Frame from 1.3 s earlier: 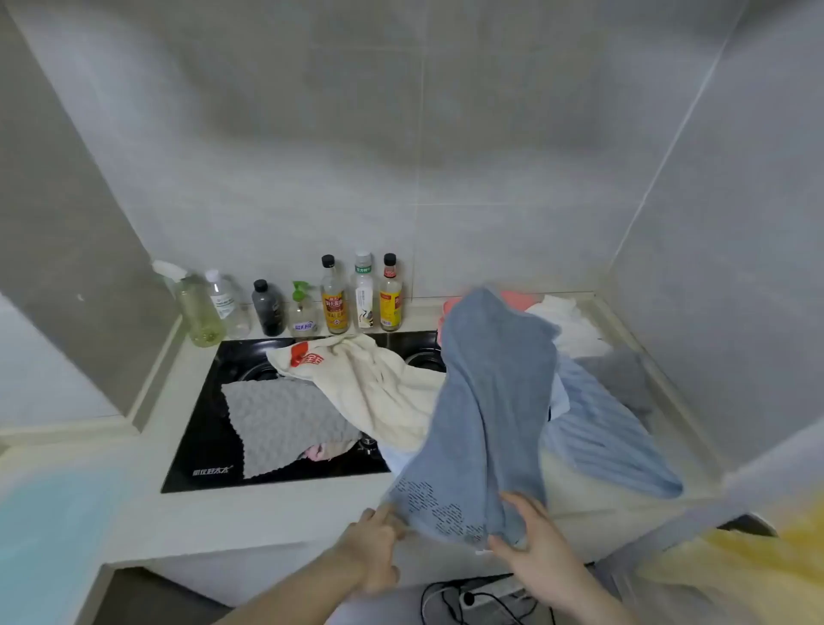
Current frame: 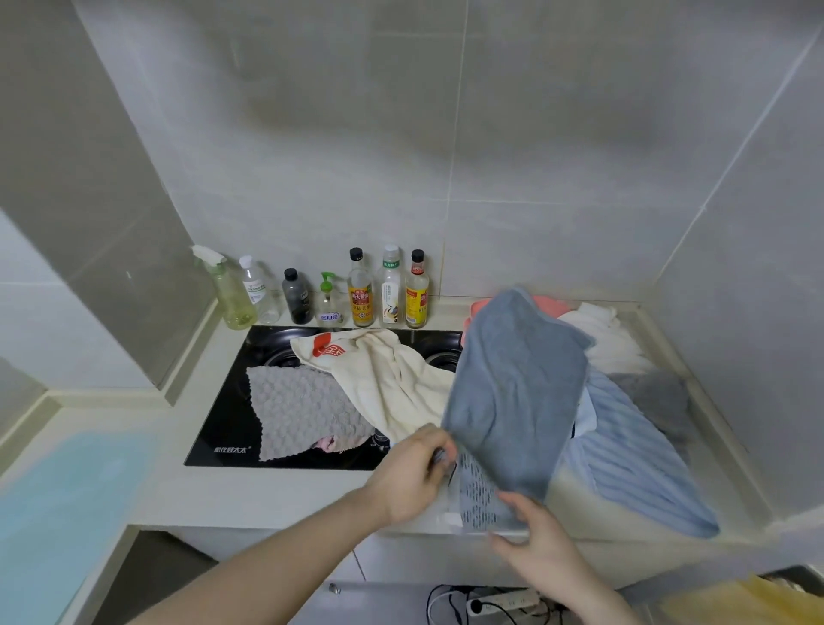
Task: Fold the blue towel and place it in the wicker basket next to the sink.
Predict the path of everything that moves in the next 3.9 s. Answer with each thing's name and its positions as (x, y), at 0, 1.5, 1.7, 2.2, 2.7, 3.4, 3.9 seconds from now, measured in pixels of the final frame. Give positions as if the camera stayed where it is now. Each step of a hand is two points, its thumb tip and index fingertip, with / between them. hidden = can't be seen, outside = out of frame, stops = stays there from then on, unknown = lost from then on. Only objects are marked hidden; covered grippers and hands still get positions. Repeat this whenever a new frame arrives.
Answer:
blue-grey towel with dark patterned border: (512, 406) (69, 616) outside (320, 512) (396, 405) (413, 350) (395, 422)
right hand: (483, 543)/(493, 502) (375, 184)/(313, 170) (349, 177)/(309, 200) (455, 244)/(458, 266) (496, 217)/(510, 230) (494, 188)/(501, 198) (484, 305)/(482, 307)

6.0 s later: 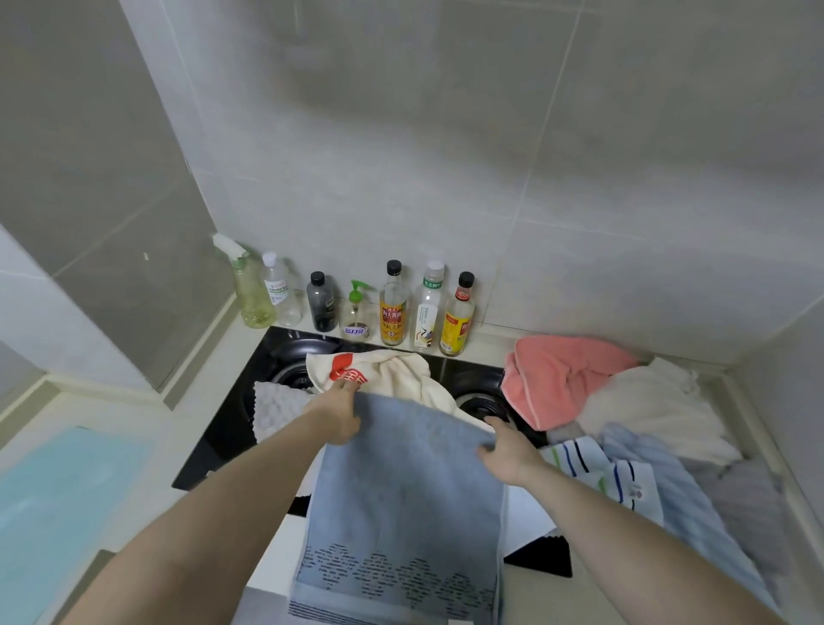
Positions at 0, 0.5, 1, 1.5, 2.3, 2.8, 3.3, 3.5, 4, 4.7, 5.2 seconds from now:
blue-grey towel with dark patterned border: (406, 505) (407, 501) (407, 515) (389, 581) (404, 576) (406, 573) (407, 571) (427, 575) (423, 589) (397, 601) (410, 590)
left hand: (351, 417)/(354, 383) (352, 399)/(355, 398) (339, 408)/(343, 413) (303, 498)/(313, 500) (303, 622)/(313, 590) (312, 586)/(323, 534) (320, 558)/(340, 536) (332, 564)/(355, 542) (348, 595)/(371, 562) (342, 577)/(347, 546) (379, 530)/(354, 531)
right hand: (482, 446)/(488, 416) (481, 447)/(487, 453) (487, 451)/(485, 439) (498, 541)/(496, 536) outside (484, 574)/(519, 565) (486, 561)/(491, 559) (514, 551)/(514, 540) (471, 555)/(471, 558) (402, 568)/(383, 546) (431, 541)/(442, 520)

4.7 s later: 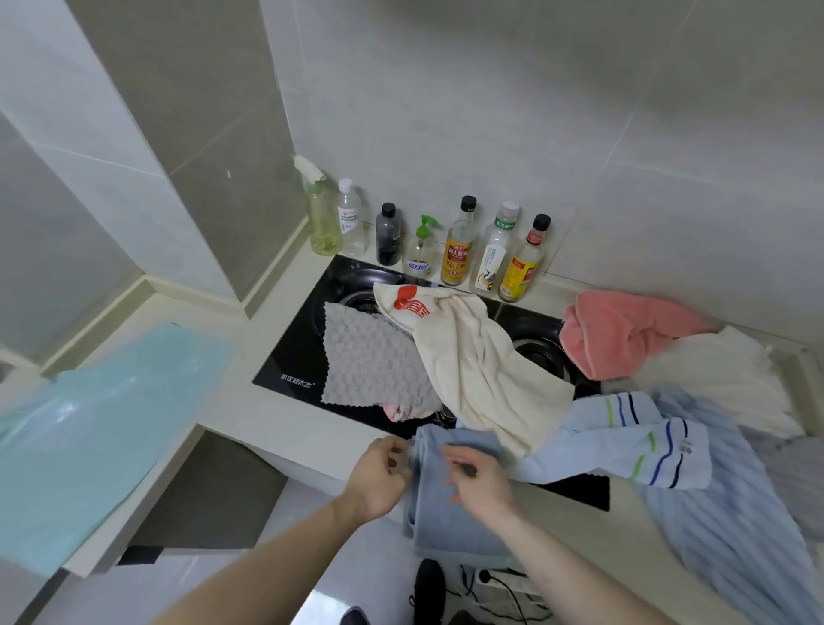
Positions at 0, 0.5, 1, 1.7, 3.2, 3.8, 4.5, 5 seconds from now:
blue-grey towel with dark patterned border: (451, 500) (463, 493) (461, 498) (480, 469) (473, 479) outside outside hidden
left hand: (404, 473)/(408, 450) (435, 442)/(410, 441) (423, 460)/(426, 454) (437, 448)/(455, 439) (434, 483)/(423, 475) outside outside unknown
right hand: (457, 475)/(441, 455) (484, 458)/(494, 443) (491, 465)/(488, 464) (504, 449)/(499, 430) (493, 483)/(498, 460) (185, 552)/(190, 519) outside outside

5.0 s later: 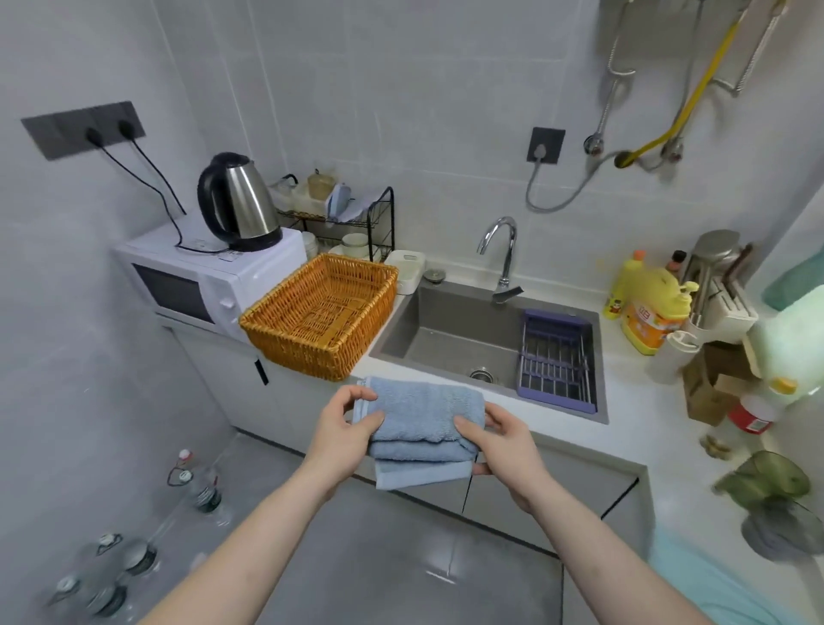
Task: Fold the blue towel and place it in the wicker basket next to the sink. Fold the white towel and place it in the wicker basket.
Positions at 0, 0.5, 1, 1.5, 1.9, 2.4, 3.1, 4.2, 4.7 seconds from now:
blue-grey towel with dark patterned border: (420, 428) (317, 333) (302, 280) (323, 271) (340, 272) (342, 275) (318, 242) hidden hidden
left hand: (378, 413)/(375, 401) (292, 329)/(287, 322) (284, 281)/(282, 273) (308, 274)/(309, 266) (327, 280)/(330, 272) (327, 291)/(338, 282) (337, 263)/(353, 253) outside outside
right hand: (456, 422)/(460, 408) (346, 324)/(352, 321) (326, 286)/(336, 284) (344, 286)/(354, 279) (358, 285)/(370, 285) (355, 299)/(375, 287) (360, 285)/(367, 273) outside outside

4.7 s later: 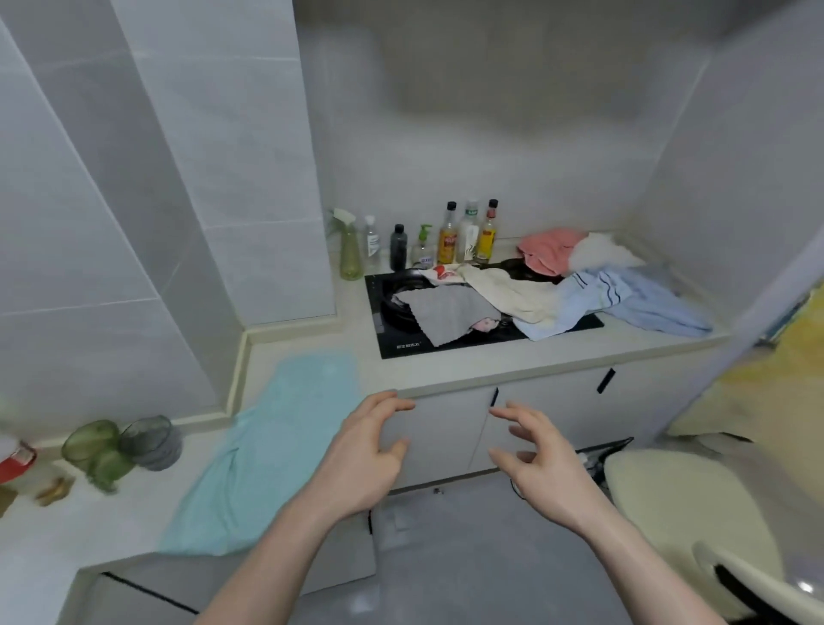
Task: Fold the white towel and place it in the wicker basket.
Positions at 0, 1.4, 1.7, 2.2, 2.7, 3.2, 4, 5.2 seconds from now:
cream-white towel with red lettering: (509, 292) (509, 292) (509, 292) (509, 292) (511, 258) (554, 235) (555, 197) (618, 165)
left hand: (399, 439)/(415, 405) (533, 316)/(533, 304) (540, 309)/(541, 302) (559, 323)/(558, 308) (560, 263)/(550, 250) (589, 177)/(590, 178) (577, 129)/(572, 138) (629, 40)/(630, 47)
right hand: (494, 451)/(490, 413) (592, 306)/(588, 287) (589, 292)/(585, 277) (598, 293)/(594, 278) (599, 274)/(594, 261) (592, 229)/(578, 219) (623, 163)/(624, 167) (731, 42)/(729, 40)

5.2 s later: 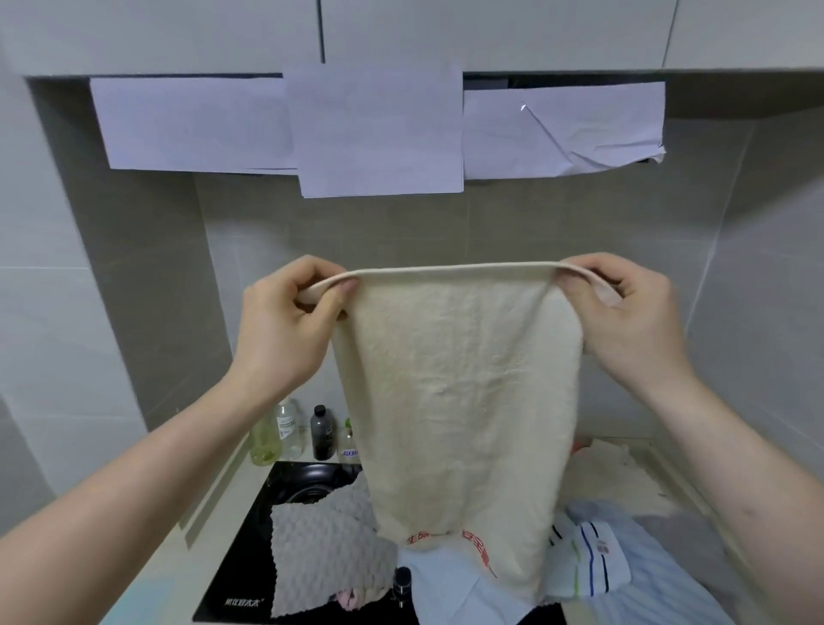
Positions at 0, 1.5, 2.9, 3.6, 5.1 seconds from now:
cream-white towel with red lettering: (461, 419) (479, 495) (479, 597) (474, 606) (473, 622)
left hand: (347, 277)/(351, 286) (422, 357)/(424, 366) (411, 517)/(417, 523) outside (414, 510)/(404, 507)
right hand: (563, 274)/(554, 273) (546, 365)/(545, 376) (554, 531)/(541, 532) outside (528, 525)/(527, 518)

